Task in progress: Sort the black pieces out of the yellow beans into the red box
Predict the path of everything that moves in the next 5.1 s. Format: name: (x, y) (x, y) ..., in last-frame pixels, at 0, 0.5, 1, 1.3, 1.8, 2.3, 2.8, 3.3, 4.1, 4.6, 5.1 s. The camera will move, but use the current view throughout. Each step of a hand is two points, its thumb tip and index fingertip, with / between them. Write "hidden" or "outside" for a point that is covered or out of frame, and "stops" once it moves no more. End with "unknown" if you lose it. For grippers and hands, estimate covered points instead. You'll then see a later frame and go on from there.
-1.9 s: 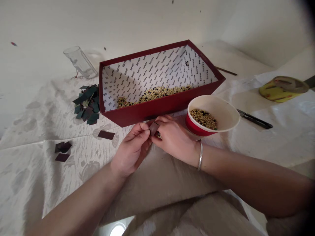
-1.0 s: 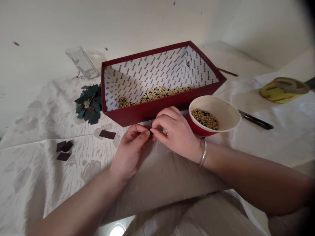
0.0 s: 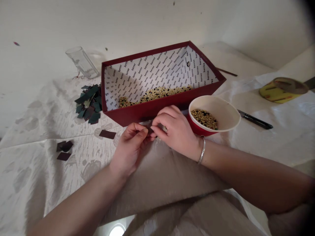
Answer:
small dark brown fabric piece: (150, 130) (151, 126) (147, 125) (147, 126) (138, 130) hidden hidden hidden hidden hidden hidden
small dark brown fabric piece: (107, 134) (107, 134) (107, 134) (107, 134) (107, 134) (107, 134) (109, 136) (131, 140) (158, 132) (160, 141) (150, 134)
left hand: (151, 129)/(147, 132) (149, 128)/(145, 132) (145, 126)/(141, 130) (144, 126)/(142, 128) (132, 126)/(133, 123) unknown
right hand: (154, 125)/(155, 129) (163, 120)/(164, 126) (240, 77)/(239, 83) (244, 86)/(244, 77) (172, 130)/(166, 136) (164, 139)/(158, 146) (161, 135)/(156, 139) (156, 138)/(155, 139) (156, 125)/(162, 134) (154, 133)/(158, 141) (154, 135)/(156, 135)

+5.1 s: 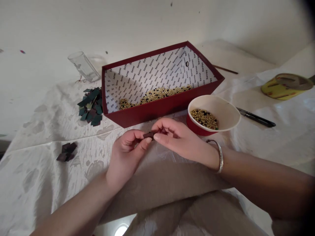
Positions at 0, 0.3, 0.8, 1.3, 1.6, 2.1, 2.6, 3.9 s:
small dark brown fabric piece: (149, 135) (151, 136) (133, 126) (134, 129) (140, 130) (142, 129) (140, 131) (140, 134)
left hand: (150, 139)/(148, 139) (151, 139)/(149, 139) (133, 126)/(133, 128) (136, 126)/(135, 128) (141, 128)/(140, 130) (140, 128)/(142, 129) (142, 129)/(141, 131) (145, 132)/(145, 137)
right hand: (153, 135)/(155, 136) (154, 136)/(157, 139) (160, 123)/(153, 121) (158, 126)/(151, 125) (155, 123)/(154, 126) (154, 123)/(152, 125) (153, 121)/(151, 124) (148, 130)/(150, 134)

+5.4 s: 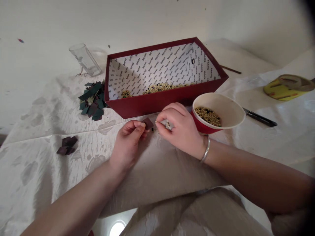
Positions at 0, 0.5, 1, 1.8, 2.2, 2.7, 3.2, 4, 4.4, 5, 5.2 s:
small dark brown fabric piece: (147, 124) (143, 121) (144, 121) (145, 122) (151, 129) (153, 131) (151, 130) (150, 127) (150, 127) (152, 128) (152, 129)
left hand: (146, 124)/(145, 128) (141, 122)/(140, 126) (142, 122)/(141, 125) (144, 123)/(142, 127) (152, 130)/(151, 136) (152, 130)/(151, 136) (151, 130)/(151, 136) (148, 127)/(146, 133) (148, 126)/(147, 131) (149, 127)/(147, 134) (152, 130)/(150, 137)
right hand: (161, 120)/(160, 125) (228, 84)/(229, 84) (168, 126)/(168, 129) (169, 122)/(168, 126) (155, 133)/(155, 137) (157, 129)/(158, 134) (156, 129)/(157, 133) (242, 79)/(233, 72) (171, 133)/(171, 134) (161, 128)/(162, 131) (156, 135)/(156, 140)

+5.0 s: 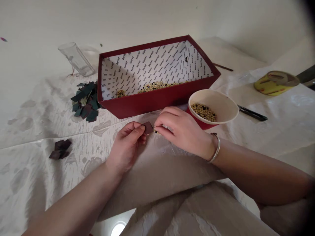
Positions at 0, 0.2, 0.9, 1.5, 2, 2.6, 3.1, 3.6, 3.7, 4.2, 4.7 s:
left hand: (145, 127)/(144, 133) (148, 130)/(146, 136) (150, 130)/(148, 137) (150, 131)/(149, 137) (149, 130)/(148, 135) (145, 127)/(141, 132) (145, 126)/(142, 131) (144, 126)/(143, 131) (144, 126)/(143, 131) (146, 126)/(143, 131) (149, 128)/(146, 133)
right hand: (157, 127)/(158, 130) (152, 134)/(153, 139) (152, 131)/(152, 134) (155, 130)/(154, 135) (154, 130)/(154, 134) (208, 93)/(209, 96) (224, 86)/(218, 84) (163, 123)/(161, 122) (166, 122)/(164, 122) (153, 125)/(154, 126) (151, 131)/(152, 134)

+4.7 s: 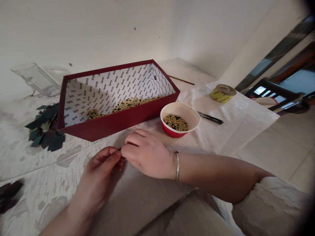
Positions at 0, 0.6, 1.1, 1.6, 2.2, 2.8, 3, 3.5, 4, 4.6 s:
small dark brown fabric piece: (120, 151) (122, 153) (123, 153) (122, 152) (122, 152) (119, 151) (115, 155) (120, 150) (120, 152) (118, 153)
right hand: (124, 155)/(126, 156) (126, 153)/(128, 157) (141, 136)/(138, 142) (193, 99)/(193, 91) (142, 137)/(138, 136) (121, 150)/(127, 151) (119, 160)/(120, 160) (122, 155)/(127, 158) (123, 153)/(127, 156) (122, 154)/(123, 155)

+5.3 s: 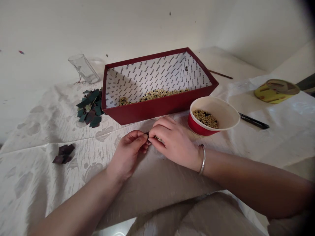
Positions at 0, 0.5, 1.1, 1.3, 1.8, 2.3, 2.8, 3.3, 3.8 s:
right hand: (151, 136)/(152, 140) (184, 112)/(185, 116) (187, 112)/(182, 113) (164, 129)/(163, 131) (163, 130)/(164, 135) (161, 130)/(160, 133) (153, 136)/(154, 141) stops

